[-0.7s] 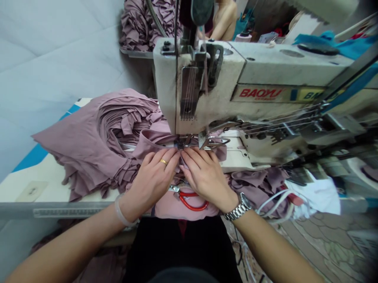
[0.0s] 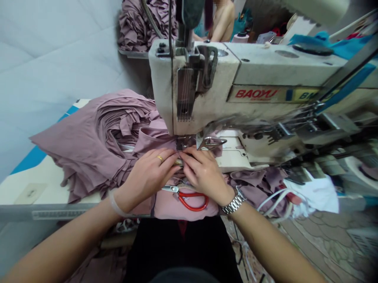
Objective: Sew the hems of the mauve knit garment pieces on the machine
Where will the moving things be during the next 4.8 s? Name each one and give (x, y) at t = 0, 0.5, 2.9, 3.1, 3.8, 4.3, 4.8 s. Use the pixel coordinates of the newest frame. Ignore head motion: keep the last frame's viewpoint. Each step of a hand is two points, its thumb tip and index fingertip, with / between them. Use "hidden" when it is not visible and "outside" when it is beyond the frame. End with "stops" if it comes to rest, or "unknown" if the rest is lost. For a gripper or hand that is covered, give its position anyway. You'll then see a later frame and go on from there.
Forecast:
right hand: (186, 163)/(179, 155) (191, 161)/(181, 153) (231, 134)/(223, 141) (224, 149)/(224, 147) (266, 160)/(258, 160) (196, 170)/(185, 159) (195, 171)/(190, 160)

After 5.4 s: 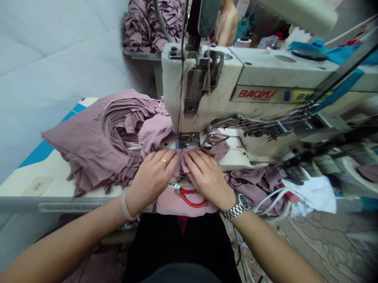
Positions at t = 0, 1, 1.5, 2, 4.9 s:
right hand: (189, 170)/(185, 155) (189, 169)/(181, 159) (186, 165)/(182, 151) (188, 164)/(182, 159) (245, 151)/(252, 162)

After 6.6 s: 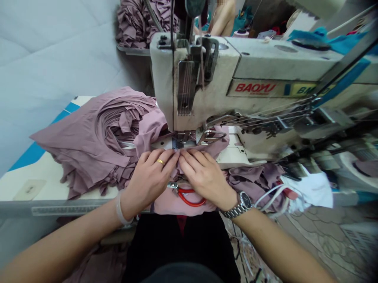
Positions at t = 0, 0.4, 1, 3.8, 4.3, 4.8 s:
mauve knit garment piece: (152, 128) (151, 128) (152, 132) (159, 123) (159, 123) hidden

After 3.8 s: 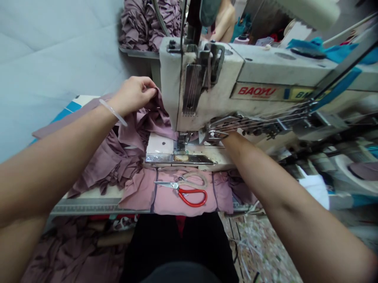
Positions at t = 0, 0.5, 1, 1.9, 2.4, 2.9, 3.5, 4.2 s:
mauve knit garment piece: hidden hidden (146, 108) (156, 123) (156, 123) (156, 122) (156, 122) (158, 128)

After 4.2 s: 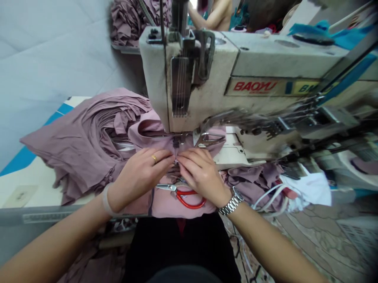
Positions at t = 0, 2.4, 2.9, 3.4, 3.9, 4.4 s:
mauve knit garment piece: (150, 130) (154, 137) (154, 137) (154, 137) hidden hidden
mauve knit garment piece: hidden (147, 117) (149, 118) (149, 115) (133, 131) (148, 127)
left hand: (168, 168)/(174, 159) (144, 124)/(142, 120) (145, 119)/(138, 120) (138, 114)/(135, 114) unknown
right hand: (182, 165)/(176, 159) (224, 128)/(220, 140) (206, 159)/(210, 149) (217, 143)/(217, 145) (262, 150)/(247, 150) (200, 167)/(189, 155)

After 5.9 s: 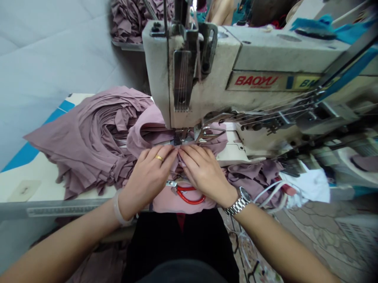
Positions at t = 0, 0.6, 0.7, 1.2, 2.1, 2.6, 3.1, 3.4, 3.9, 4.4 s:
mauve knit garment piece: hidden hidden hidden hidden (125, 96) (130, 104) (136, 113) (139, 120) (147, 122) (147, 124)
left hand: (168, 164)/(178, 150) (169, 164)/(177, 156) (169, 164)/(176, 156) (176, 160)/(176, 148) (133, 94)/(121, 92) unknown
right hand: (184, 164)/(179, 151) (185, 164)/(179, 158) (184, 163)/(179, 157) (186, 155)/(178, 148) unknown

